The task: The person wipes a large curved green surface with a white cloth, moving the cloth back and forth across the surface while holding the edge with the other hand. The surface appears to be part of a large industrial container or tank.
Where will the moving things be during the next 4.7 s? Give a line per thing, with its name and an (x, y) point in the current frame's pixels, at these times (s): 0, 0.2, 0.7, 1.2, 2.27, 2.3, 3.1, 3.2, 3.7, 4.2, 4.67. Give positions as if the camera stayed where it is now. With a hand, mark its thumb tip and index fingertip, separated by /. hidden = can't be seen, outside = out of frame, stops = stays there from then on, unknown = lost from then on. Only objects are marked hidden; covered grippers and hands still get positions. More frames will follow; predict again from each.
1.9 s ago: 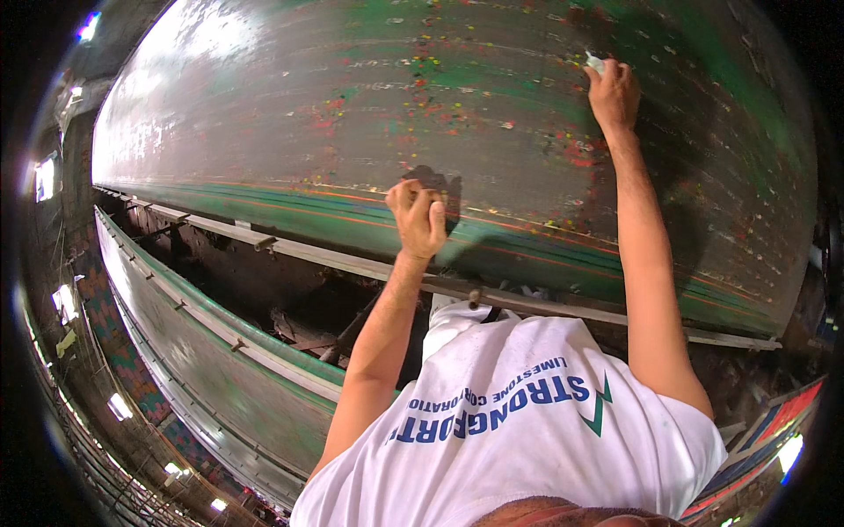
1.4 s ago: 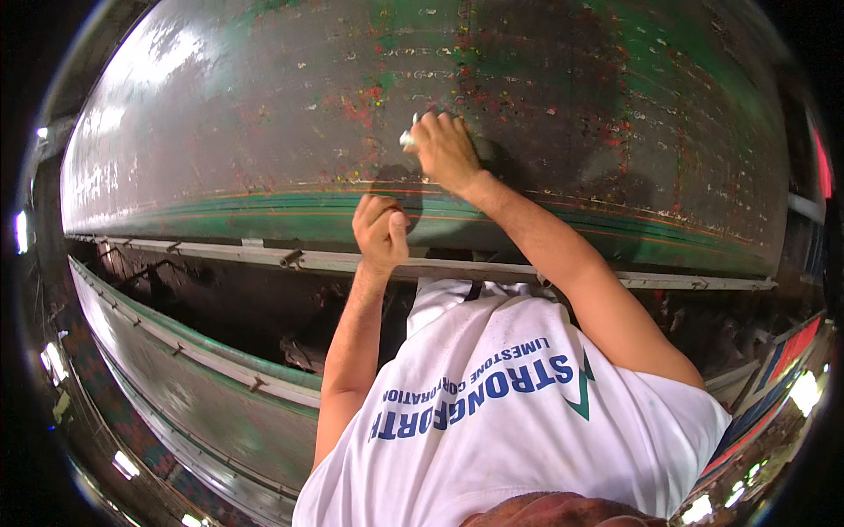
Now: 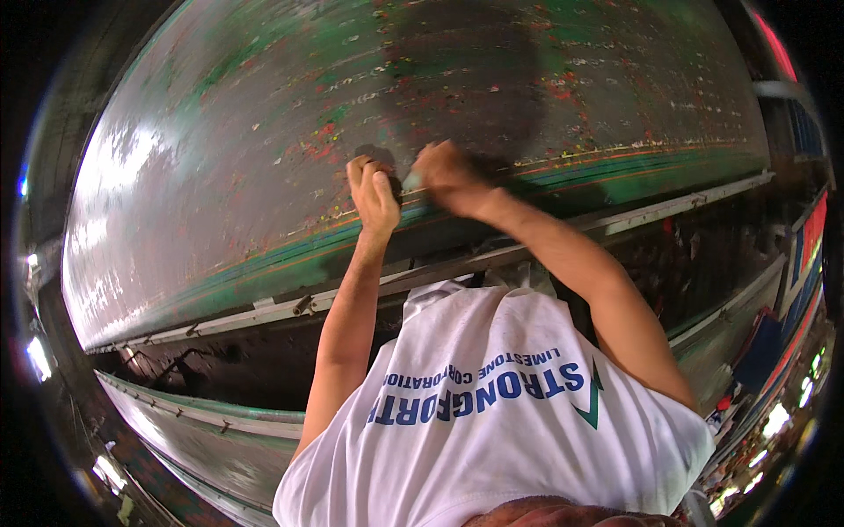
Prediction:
small white cloth: (413, 179) (430, 168) (503, 71) (381, 24) outside outside outside outside (324, 85) (507, 3) (504, 52)
left hand: (381, 171)/(386, 168) (372, 170)/(381, 169) (398, 175)/(389, 189) (404, 178)/(393, 195) (402, 182)/(392, 202) (403, 183)/(393, 202) (396, 177)/(391, 196) (398, 177)/(394, 195) (388, 173)/(387, 191) (393, 169)/(390, 189) (403, 167)/(396, 180)
right hand: (425, 178)/(428, 179) (439, 171)/(443, 169) (508, 75)/(508, 69) (390, 27)/(385, 22) outside outside outside outside (334, 82)/(327, 83) (506, 0)/(511, 3) (502, 45)/(501, 39)

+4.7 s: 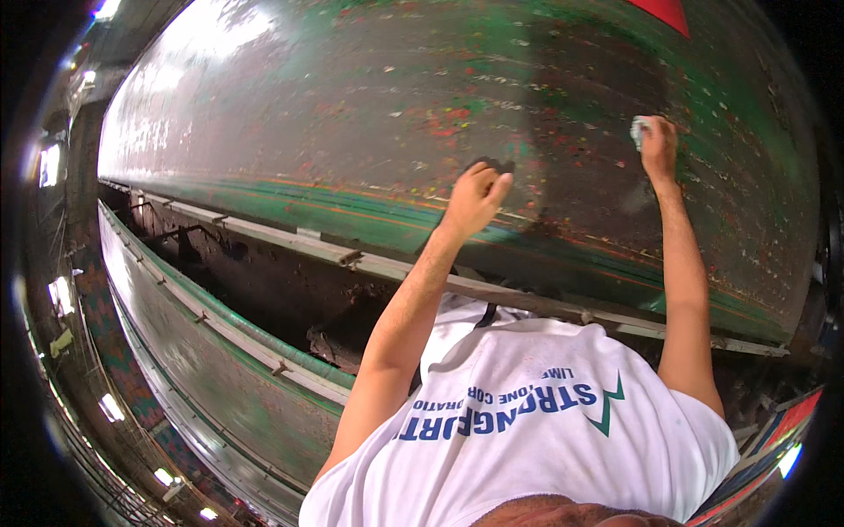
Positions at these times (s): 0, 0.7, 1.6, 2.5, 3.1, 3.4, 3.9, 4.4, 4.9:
small white cloth: (638, 130) (414, 191) (387, 183) (538, 108) (430, 80) (393, 45) (515, 38) (291, 49) (473, 95)
left hand: (510, 187)/(497, 193) (274, 174)/(276, 177) (280, 145)/(289, 156) (296, 148)/(298, 159) (288, 147)/(291, 161) (291, 149)/(290, 163) (294, 148)/(288, 164) (296, 150)/(287, 165) (294, 151)/(285, 170)
right hand: (640, 123)/(641, 118) (423, 195)/(417, 188) (398, 186)/(387, 179) (532, 103)/(540, 104) (432, 88)/(433, 77) (398, 49)/(402, 44) (513, 42)/(520, 39) (294, 43)/(299, 42) (481, 101)/(476, 86)

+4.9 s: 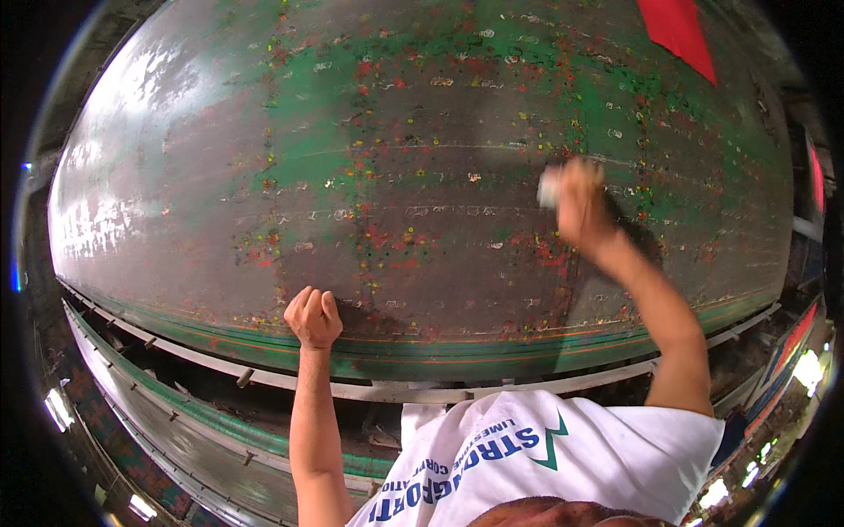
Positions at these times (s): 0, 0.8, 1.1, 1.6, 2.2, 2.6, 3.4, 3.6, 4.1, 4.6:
small white cloth: (549, 187) (334, 280) (409, 53) (344, 189) (359, 251) (218, 319) (192, 158) (175, 244) (201, 128) (185, 156)
left hand: (326, 287)/(318, 310) (331, 283)/(325, 298) (337, 280)/(334, 293) (227, 259)/(251, 271) (157, 304)/(177, 299) (162, 302)/(183, 299) (167, 302)/(187, 304) (172, 303)/(187, 304) (162, 296)/(177, 300) (134, 287)/(155, 283)
right hand: (559, 196)/(551, 175) (343, 264)/(333, 256) (401, 45)/(419, 40) (339, 199)/(357, 185) (349, 253)/(364, 248) (223, 316)/(222, 314) (197, 159)/(196, 151) (183, 242)/(182, 236) (201, 130)/(205, 119) (188, 161)/(186, 154)

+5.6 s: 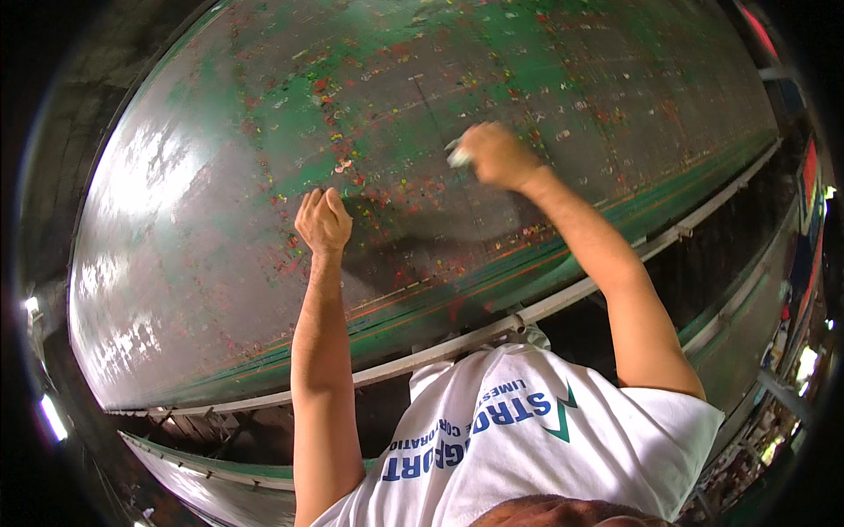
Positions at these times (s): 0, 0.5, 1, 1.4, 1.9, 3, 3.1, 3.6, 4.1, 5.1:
small white cloth: (459, 154) (352, 166) (310, 71) (320, 48) (292, 65) (336, 54) (407, 4) (515, 218) (449, 62) (267, 343)
left hand: (332, 187)/(331, 204) (328, 194)/(331, 213) (334, 202)/(337, 219) (340, 205)/(341, 222) (339, 207)/(340, 222) (331, 204)/(331, 222) (330, 203)/(330, 222) (329, 195)/(329, 212) (338, 181)/(338, 200) (248, 358)/(252, 363)
right hand: (475, 156)/(466, 149) (360, 166)/(357, 159) (326, 71)/(328, 70) (315, 50)/(311, 49) (301, 65)/(303, 61) (347, 54)/(343, 50) (415, 7)/(414, 5) (519, 215)/(518, 205) (448, 65)/(459, 62) (274, 339)/(270, 336)

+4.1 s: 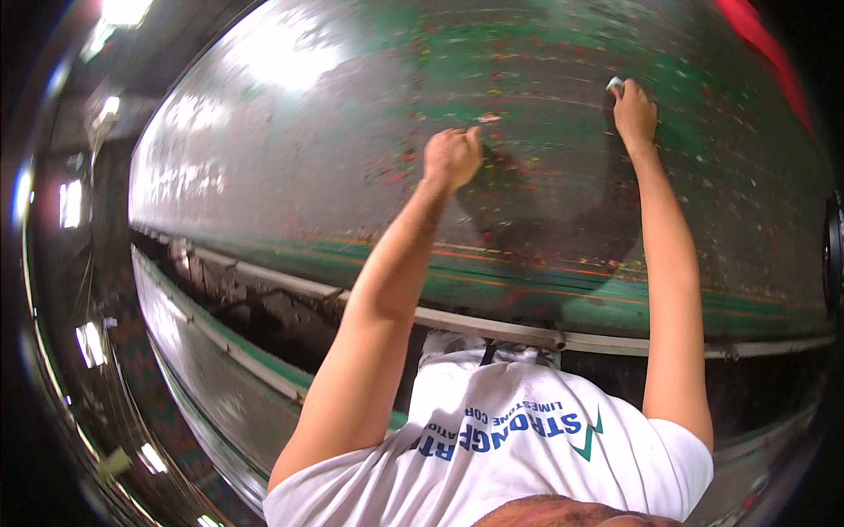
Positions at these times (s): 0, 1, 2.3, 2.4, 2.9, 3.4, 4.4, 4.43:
small white cloth: (615, 86) (326, 235) (370, 222) (455, 192) (274, 183) (513, 153) (530, 104) (509, 96)
left hand: (475, 130)/(466, 148) (300, 239)/(300, 246) (285, 228)/(289, 238) (286, 228)/(290, 239) (284, 228)/(287, 238) (288, 225)/(291, 236) (298, 177)/(297, 191) (299, 177)/(298, 192)
right hand: (613, 87)/(623, 90) (335, 234)/(334, 230) (376, 223)/(371, 216) (456, 196)/(457, 182) (282, 177)/(282, 176) (508, 156)/(519, 140) (521, 109)/(533, 102) (499, 102)/(509, 93)

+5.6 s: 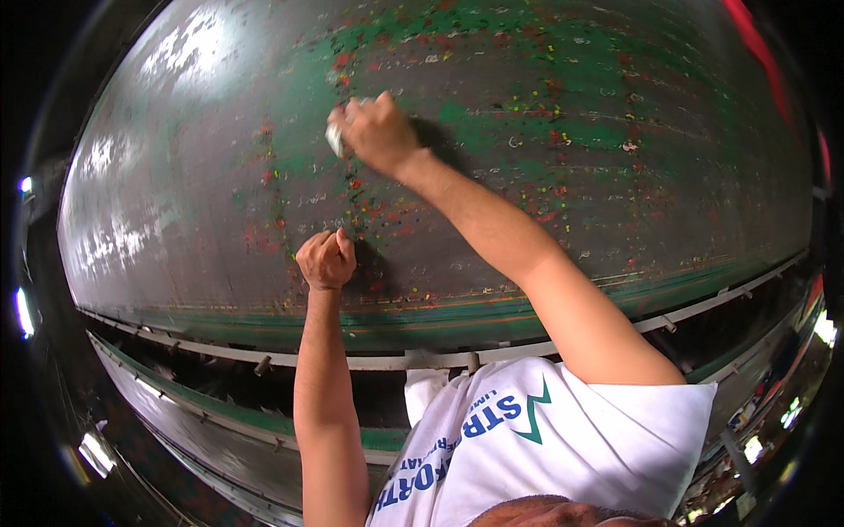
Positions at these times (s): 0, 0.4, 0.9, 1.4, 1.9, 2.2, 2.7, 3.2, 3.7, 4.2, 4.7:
small white cloth: (336, 137) (589, 31) (293, 115) (391, 4) (402, 15) (542, 54) (522, 196) (281, 281) (363, 180) (286, 294) (283, 307)
left hand: (342, 228)/(337, 250) (345, 231)/(342, 251) (342, 231)/(339, 251) (344, 239)/(340, 260) (337, 231)/(335, 252) (341, 225)/(338, 245) (360, 212)/(358, 228) (212, 271)/(225, 281) (214, 292)/(221, 300) (216, 294)/(221, 306) (214, 299)/(219, 314)
right hand: (366, 109)/(358, 103) (578, 35)/(584, 30) (312, 109)/(308, 105) (407, 11)/(410, 3) (419, 15)/(417, 13) (551, 58)/(554, 51) (528, 201)/(527, 190) (292, 280)/(286, 272) (361, 187)/(359, 176) (290, 291)/(288, 287) (292, 300)/(291, 296)

